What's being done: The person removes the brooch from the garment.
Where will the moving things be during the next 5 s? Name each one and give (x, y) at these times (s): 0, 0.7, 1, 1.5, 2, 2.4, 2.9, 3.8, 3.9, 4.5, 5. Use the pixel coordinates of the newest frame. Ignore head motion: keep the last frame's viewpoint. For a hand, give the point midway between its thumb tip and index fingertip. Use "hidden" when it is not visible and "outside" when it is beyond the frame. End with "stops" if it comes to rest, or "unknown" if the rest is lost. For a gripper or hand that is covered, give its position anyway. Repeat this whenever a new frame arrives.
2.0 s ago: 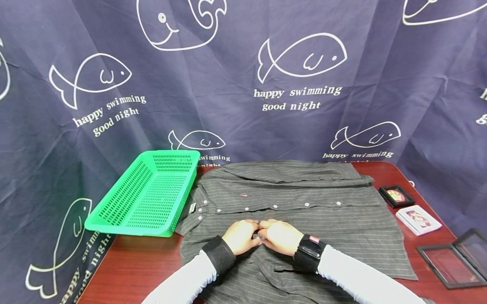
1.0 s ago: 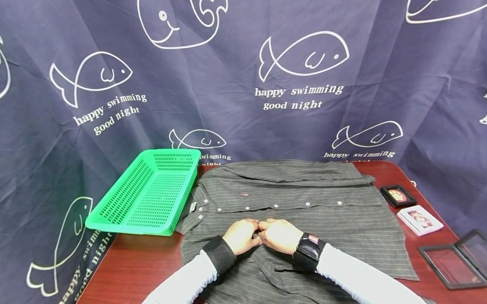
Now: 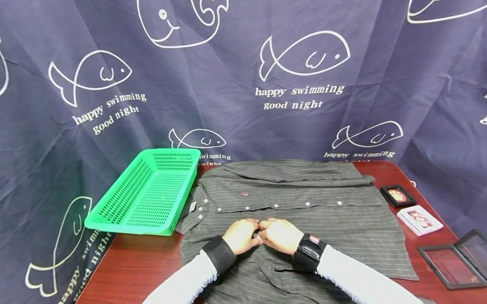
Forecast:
round purple brooch: (259, 238) (259, 238) (260, 236) (260, 236) (260, 234) stops
right hand: (267, 241) (270, 240) (273, 239) (271, 240) (271, 237) (268, 234) (268, 231) (270, 230) stops

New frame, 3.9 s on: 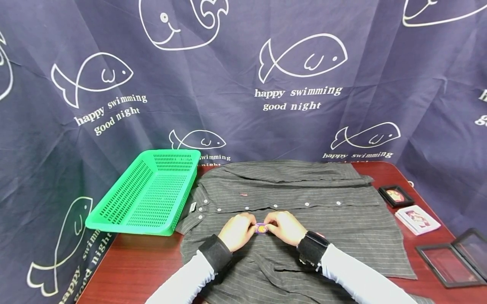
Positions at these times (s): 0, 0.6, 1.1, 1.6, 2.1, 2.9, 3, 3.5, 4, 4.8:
round purple brooch: (261, 228) (261, 229) (261, 231) (263, 232) (268, 226) (275, 204) (275, 203) (275, 201) (279, 200) (278, 196)
right hand: (270, 229) (271, 230) (272, 231) (274, 233) (280, 227) (286, 206) (286, 204) (286, 202) (289, 202) (291, 200)

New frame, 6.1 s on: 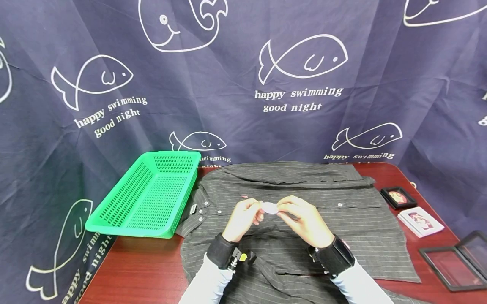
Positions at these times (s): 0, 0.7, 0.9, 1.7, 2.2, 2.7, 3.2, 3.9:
right hand: (282, 213) (288, 199) (286, 198) (278, 211) (278, 212) (279, 211) (280, 212) (284, 204)

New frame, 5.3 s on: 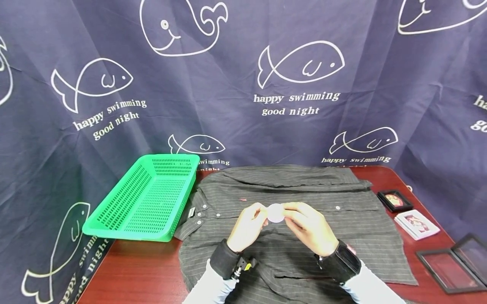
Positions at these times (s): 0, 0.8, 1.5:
round purple brooch: (275, 213) (301, 211) (365, 211)
left hand: (273, 215) (275, 214) (247, 219)
right hand: (287, 217) (315, 218) (379, 220)

